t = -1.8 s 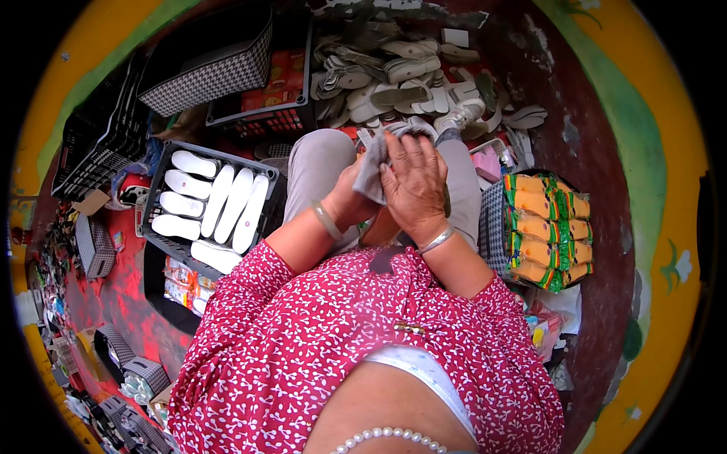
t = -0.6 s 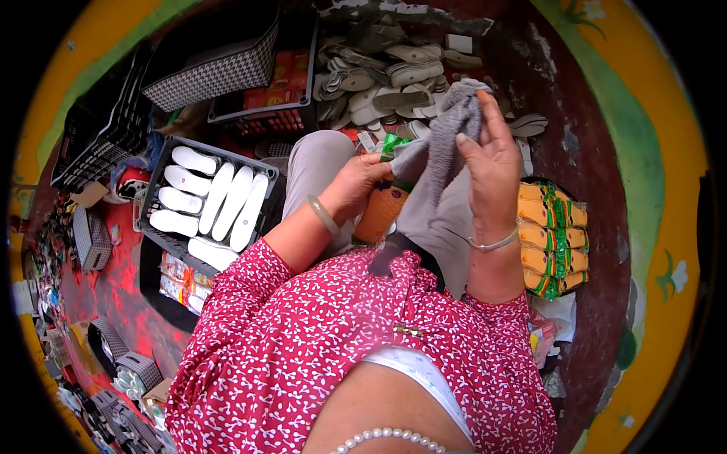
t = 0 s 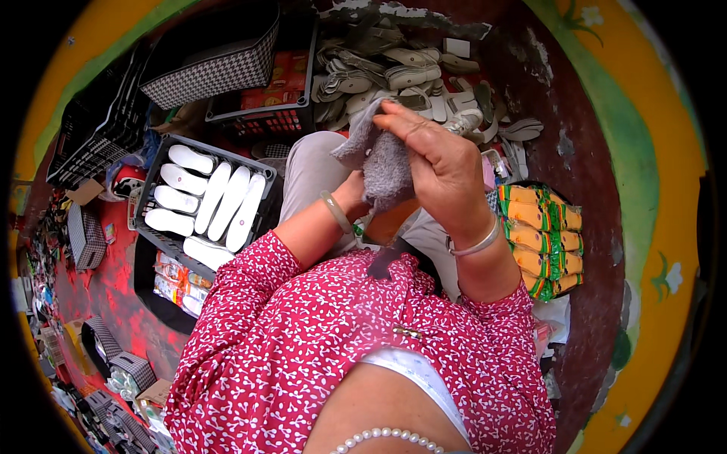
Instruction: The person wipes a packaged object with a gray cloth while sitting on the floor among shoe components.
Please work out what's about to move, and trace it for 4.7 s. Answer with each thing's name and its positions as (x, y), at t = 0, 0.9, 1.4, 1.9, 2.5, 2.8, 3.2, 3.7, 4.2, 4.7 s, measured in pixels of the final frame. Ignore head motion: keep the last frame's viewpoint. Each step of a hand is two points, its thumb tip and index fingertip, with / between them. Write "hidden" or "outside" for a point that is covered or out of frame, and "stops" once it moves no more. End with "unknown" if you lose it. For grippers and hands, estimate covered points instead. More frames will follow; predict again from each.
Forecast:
gray cloth: (381, 157) (408, 169) (408, 213) (407, 212) (404, 221) (402, 222) (405, 221) (409, 221) stops
orange insoles in green-topped plastic package: (386, 213) (381, 197) (370, 210) (369, 211) (367, 220) (364, 220) (390, 203) (400, 194) stops
left hand: (404, 157)/(416, 147) (387, 158)/(398, 152) (394, 172)/(407, 160) (395, 193)/(399, 178) (398, 204)/(397, 193) (398, 203)/(398, 193) (405, 203)/(405, 190) (403, 207)/(399, 197) (415, 206)/(416, 205) (408, 206)/(407, 208)
right hand: (417, 144)/(392, 119) (420, 139)/(434, 101) (396, 185)/(394, 162) (407, 174)/(411, 170) (407, 197)/(397, 182) (405, 191)/(405, 185) (414, 177)/(435, 187) (419, 182)/(435, 187) (416, 177)/(432, 187) (419, 175)/(441, 186)

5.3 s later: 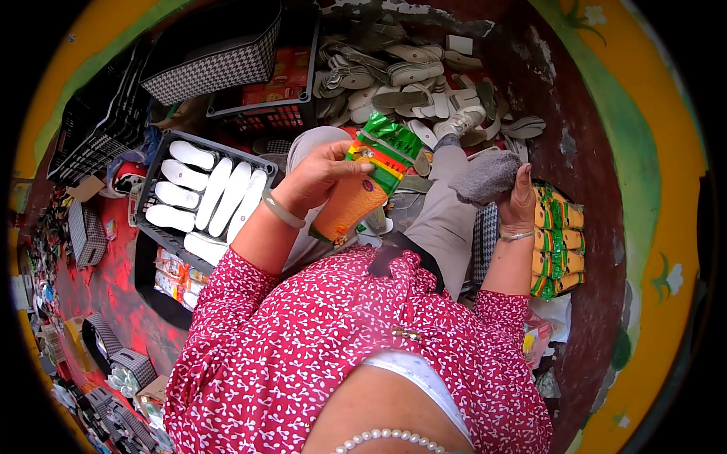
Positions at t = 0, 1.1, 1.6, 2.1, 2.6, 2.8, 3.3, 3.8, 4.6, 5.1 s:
gray cloth: (486, 178) (426, 183) (445, 176) (448, 159) (426, 172) (443, 162) (460, 157) (480, 147) (384, 186) (377, 176)
orange insoles in green-topped plastic package: (365, 182) (391, 198) (399, 194) (401, 202) (395, 210) (405, 205) (407, 200) (398, 181) (397, 139) (376, 130)
left hand: (366, 161)/(380, 154) (401, 171)/(412, 173) (406, 166)/(411, 178) (415, 172)/(426, 174) (417, 190)/(428, 189) (410, 212)/(418, 203) (405, 211)/(411, 201) (398, 185)/(412, 167) (371, 119)/(405, 122) (359, 124)/(389, 123)
right hand: (530, 164)/(502, 152) (425, 160)/(430, 149) (456, 150)/(453, 145) (468, 139)/(440, 111) (418, 163)/(432, 160) (436, 149)/(449, 151) (453, 135)/(463, 143) (507, 127)/(490, 122) (384, 192)/(389, 149) (371, 170)/(376, 132)

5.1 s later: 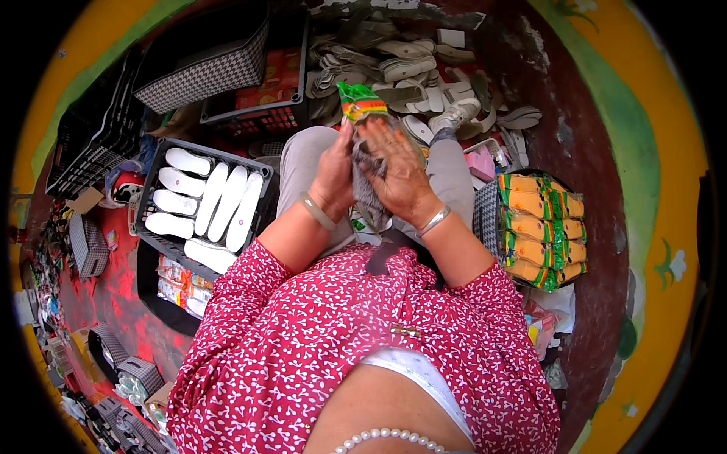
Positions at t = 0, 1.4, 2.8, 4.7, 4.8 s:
gray cloth: (367, 173) (388, 188) (432, 173) (443, 177) (441, 177)
orange insoles in green-topped plastic package: (365, 127) (358, 126) (390, 129) (365, 127) (367, 127)
left hand: (347, 122)/(378, 119) (355, 113)/(373, 92) (395, 142)/(400, 132) (358, 118)/(375, 113) (361, 120)/(377, 114)
right hand: (361, 168)/(364, 129) (398, 159)/(383, 151) (438, 140)/(413, 133) (471, 150)/(441, 145) (466, 148)/(436, 144)

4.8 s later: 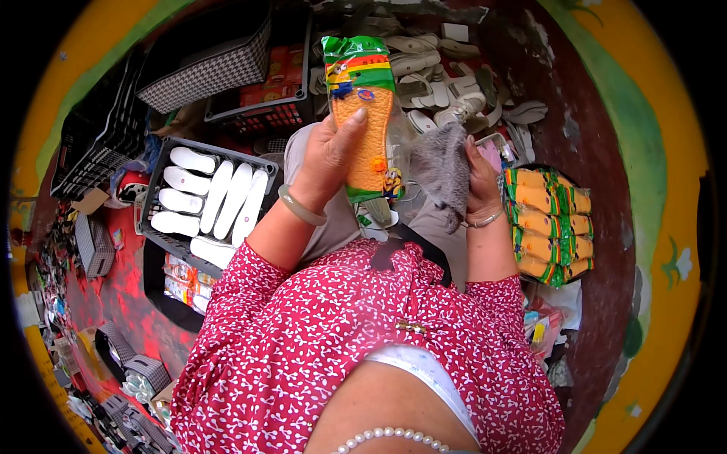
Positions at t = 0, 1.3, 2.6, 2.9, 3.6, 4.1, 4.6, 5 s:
gray cloth: (443, 170) (458, 147) (439, 101) (373, 145) (376, 137) (430, 134) (426, 148) (425, 161)
orange insoles in green-topped plastic package: (366, 120) (327, 117) (378, 134) (374, 130) (380, 163) (389, 111) (392, 137) (391, 174)
left hand: (360, 112)/(376, 107) (313, 99)/(329, 92) (380, 145)/(386, 120) (369, 136)/(380, 108) (398, 185)/(409, 148) (381, 163)/(396, 105) (407, 173)/(408, 133) (406, 161)/(412, 128)
right hand: (468, 140)/(438, 137) (464, 143)/(464, 132) (440, 110)/(448, 90) (373, 176)/(364, 135) (377, 146)/(373, 114) (455, 117)/(435, 108) (431, 128)/(424, 121) (427, 139)/(420, 127)

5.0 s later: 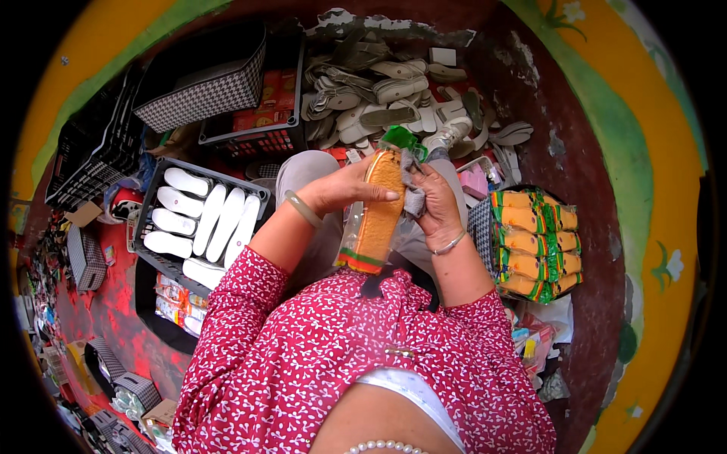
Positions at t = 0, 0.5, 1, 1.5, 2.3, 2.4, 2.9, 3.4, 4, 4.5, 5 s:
gray cloth: (412, 188) (434, 170) (368, 178) (404, 169) (377, 178) (381, 175) (420, 155) (414, 142) (331, 190) (334, 222) (410, 152)
orange insoles in green-topped plastic package: (381, 201) (361, 199) (365, 223) (381, 212) (368, 214) (366, 209) (368, 203) (353, 212) (348, 180) (354, 171) (344, 183)
left hand: (395, 188)/(400, 157) (365, 185)/(379, 153) (385, 177)/(398, 152) (389, 212)/(414, 186) (378, 186)/(395, 155) (379, 190)/(396, 155) (368, 196)/(394, 161) (327, 166)/(373, 174) (313, 161)/(345, 167) (312, 153)/(363, 152) (329, 161)/(365, 152)
right hand: (414, 167)/(408, 155) (457, 156)/(451, 146) (375, 169)/(378, 134) (391, 148)/(390, 149) (390, 158)/(388, 133) (398, 146)/(395, 125) (426, 133)/(409, 131) (420, 150)/(426, 129) (334, 212)/(334, 192) (329, 223)/(324, 219) (419, 145)/(415, 126)

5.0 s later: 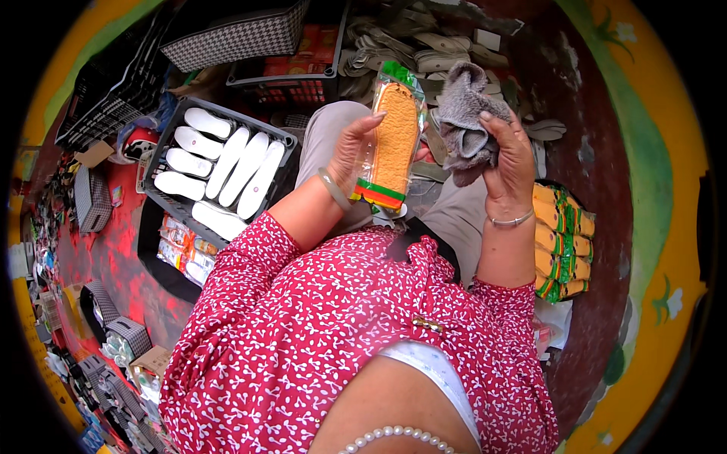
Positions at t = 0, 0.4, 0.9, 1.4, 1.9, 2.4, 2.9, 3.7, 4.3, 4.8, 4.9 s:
gray cloth: (469, 120) (404, 116) (387, 146) (376, 147) (455, 136) (416, 129) (487, 130) (492, 164) (448, 166) (454, 180) (459, 183)
orange insoles in green-topped plastic package: (392, 138) (399, 136) (382, 108) (366, 103) (372, 104) (409, 125) (432, 143) (402, 147) (416, 155) (419, 160) (420, 162)
left hand: (383, 112)/(417, 111) (385, 108)/(415, 111) (358, 87)/(391, 85) (333, 78)/(369, 72) (359, 81)/(384, 68) (394, 107)/(428, 100) (426, 132)/(450, 122) (394, 141)/(419, 118) (412, 162)/(426, 116) (429, 129)/(443, 110) (431, 130)/(445, 107)
right hand: (481, 115)/(478, 97) (413, 139)/(410, 115) (392, 172)/(387, 144) (380, 177)/(374, 146) (474, 138)/(467, 113) (429, 164)/(424, 126) (501, 115)/(497, 100) (514, 140)/(508, 125) (461, 153)/(458, 122) (479, 162)/(457, 145) (478, 158)/(458, 144)

